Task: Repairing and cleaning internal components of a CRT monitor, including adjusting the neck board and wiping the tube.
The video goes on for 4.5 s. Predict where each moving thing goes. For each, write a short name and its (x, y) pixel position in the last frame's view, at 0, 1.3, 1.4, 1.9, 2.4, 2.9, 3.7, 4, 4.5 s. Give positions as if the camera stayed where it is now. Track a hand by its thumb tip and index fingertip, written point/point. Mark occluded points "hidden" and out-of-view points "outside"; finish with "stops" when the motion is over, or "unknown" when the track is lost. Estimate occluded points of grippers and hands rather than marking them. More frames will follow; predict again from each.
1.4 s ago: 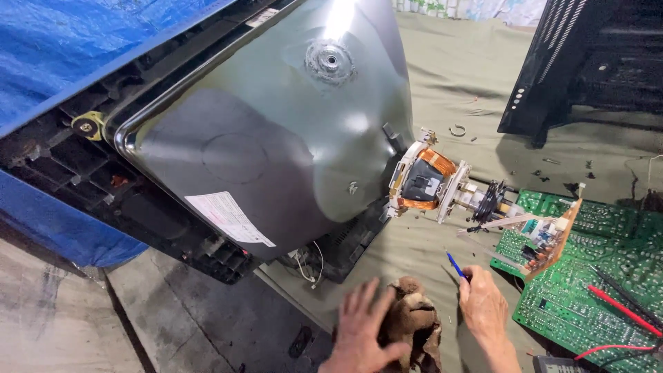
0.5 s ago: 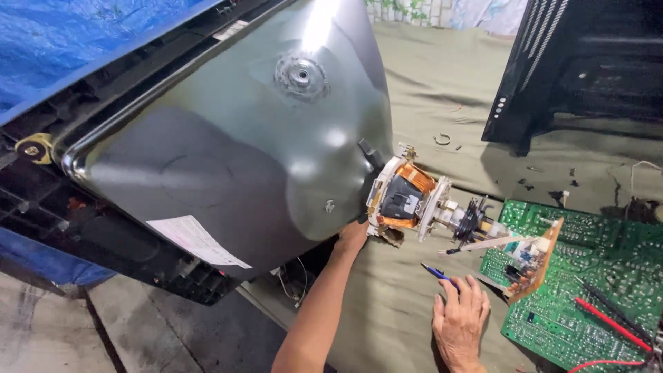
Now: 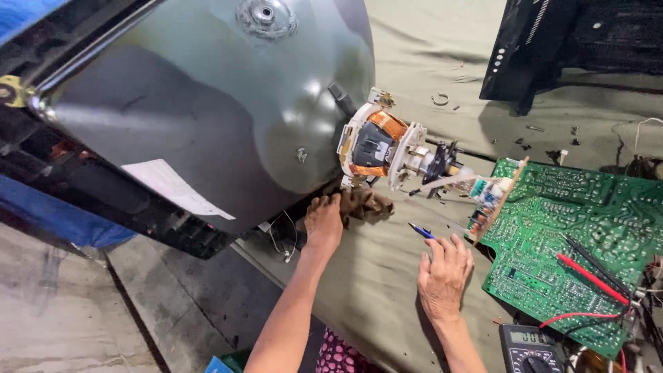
brown cleaning rag: (358, 205) (352, 242) (328, 228) (305, 230) (307, 227) (285, 240) (306, 217) (293, 238) (364, 264)
left hand: (330, 214)/(336, 204) (155, 253)/(117, 253) (149, 245)/(97, 242) (221, 207)/(148, 191) (240, 202)/(154, 186) (244, 203)/(153, 187) (242, 199)/(151, 186) (241, 201)/(152, 188) (233, 207)/(146, 193)
right hand: (427, 256)/(428, 242) (362, 246)/(365, 203) (343, 231)/(340, 191) (306, 217)/(304, 214) (315, 210)/(310, 206) (295, 226)/(295, 223) (312, 207)/(320, 200) (303, 219)/(306, 226) (352, 267)/(357, 244)

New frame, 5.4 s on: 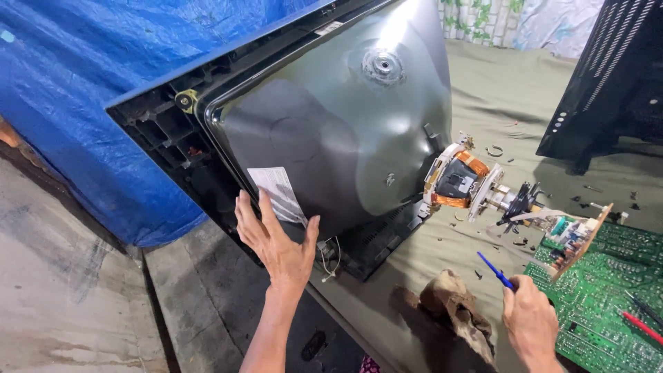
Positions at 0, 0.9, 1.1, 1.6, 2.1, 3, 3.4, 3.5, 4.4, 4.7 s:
blue tester screwdriver: (504, 279) (376, 267) (376, 269) (347, 292) (315, 276) (234, 191) (215, 129) (212, 125) (211, 115) (210, 114)
left hand: (316, 215)/(261, 192) (303, 208)/(264, 183) (264, 231)/(236, 217) (283, 294)/(279, 283) (235, 253)/(212, 242) (196, 227)/(180, 213) (146, 131)/(114, 103) (152, 112)/(115, 81) (155, 97)/(130, 76) (157, 100)/(131, 77)
right hand: (503, 289)/(512, 286) (387, 277)/(377, 265) (389, 281)/(378, 268) (358, 307)/(350, 289) (329, 295)/(321, 271) (250, 214)/(237, 190) (230, 147)/(216, 121) (225, 140)/(210, 115) (223, 124)/(208, 102) (226, 121)/(208, 102)

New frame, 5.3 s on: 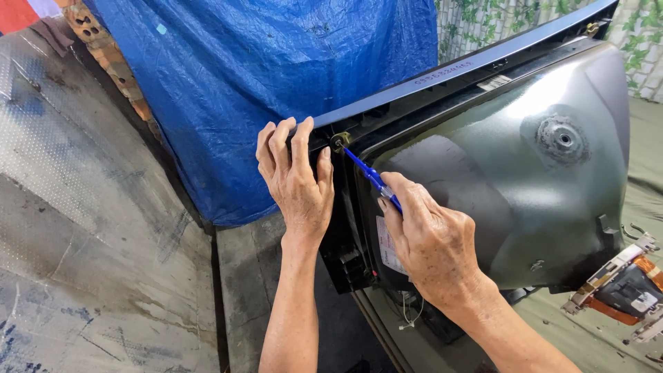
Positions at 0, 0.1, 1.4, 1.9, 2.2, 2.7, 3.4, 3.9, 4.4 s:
blue tester screwdriver: (377, 180) (377, 180) (383, 175) (377, 177) (386, 179) (388, 177) (395, 175) (402, 177) (410, 172)
left hand: (321, 144)/(310, 123) (321, 145)/(311, 123) (333, 151)/(307, 121) (328, 153)/(306, 124) stops
right hand: (385, 199)/(386, 176) (384, 199)/(386, 175) (397, 191)/(390, 171) (395, 192)/(383, 177) (399, 195)/(396, 177) (403, 192)/(398, 182) (412, 190)/(405, 176) (419, 193)/(413, 175) (429, 188)/(423, 174)

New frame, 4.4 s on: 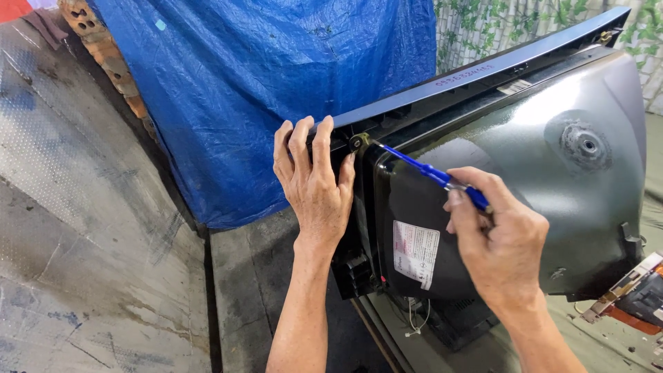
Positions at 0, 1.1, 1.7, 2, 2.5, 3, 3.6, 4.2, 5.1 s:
blue tester screwdriver: (437, 175) (403, 181) (387, 183) (408, 173) (387, 183) (408, 178) (400, 183) (404, 181) (406, 177)
left hand: (346, 152)/(330, 122) (354, 146)/(330, 122) (357, 148)/(333, 123) (358, 146)/(334, 123) (356, 148)/(333, 122) (355, 148)/(332, 122) (358, 150)/(332, 123) (355, 151)/(330, 124) (361, 159)/(339, 124)
right hand: (457, 191)/(451, 177) (409, 194)/(415, 183) (390, 203)/(399, 191) (409, 188)/(409, 171) (396, 208)/(390, 186) (407, 194)/(420, 184) (405, 200)/(410, 180) (407, 197)/(417, 171) (413, 190)/(422, 180)

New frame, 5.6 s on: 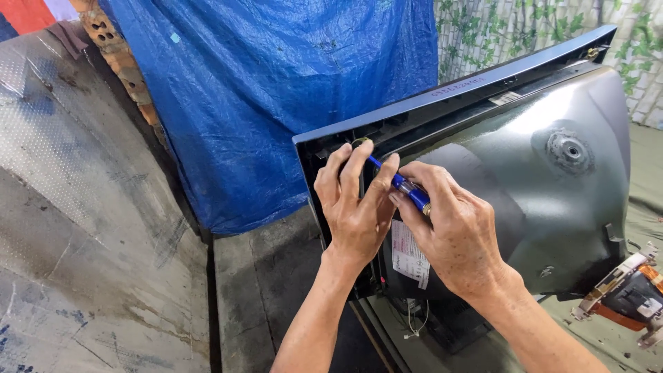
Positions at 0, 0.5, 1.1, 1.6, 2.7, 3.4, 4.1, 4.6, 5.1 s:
left hand: (392, 181)/(393, 159) (397, 182)/(395, 163) (395, 198)/(414, 191) (400, 186)/(418, 184) (401, 182)/(421, 179) stops
right hand: (399, 194)/(408, 173) (420, 197)/(442, 209) (418, 196)/(431, 198) (419, 209)/(440, 214) (420, 197)/(438, 196) (422, 201)/(439, 196) (423, 195)/(444, 197) (425, 200)/(441, 201) (424, 197)/(434, 193)

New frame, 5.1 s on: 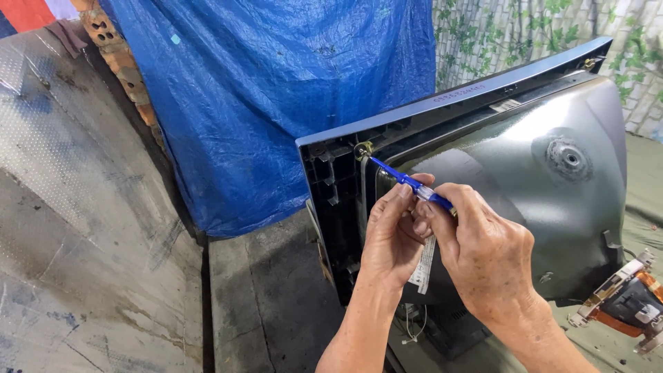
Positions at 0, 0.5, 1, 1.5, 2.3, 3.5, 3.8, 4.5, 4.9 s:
blue tester screwdriver: (410, 183) (409, 183) (409, 184) (407, 179) (407, 176) (406, 179) (407, 183) (430, 188) (415, 192)
left hand: (410, 187)/(430, 180) (409, 187)/(428, 182) (408, 188)/(426, 180) (368, 192)/(362, 178) (357, 154)/(356, 148) (358, 152)/(360, 149) (359, 150)/(362, 153) (365, 195)/(362, 185) (383, 212)/(382, 186)
right hand: (431, 201)/(441, 197) (433, 207)/(448, 204) (431, 207)/(443, 195) (438, 195)/(428, 189) (437, 199)/(420, 178) (433, 197)/(424, 175) (435, 199)/(427, 186) (461, 203)/(463, 192) (445, 211)/(450, 199)

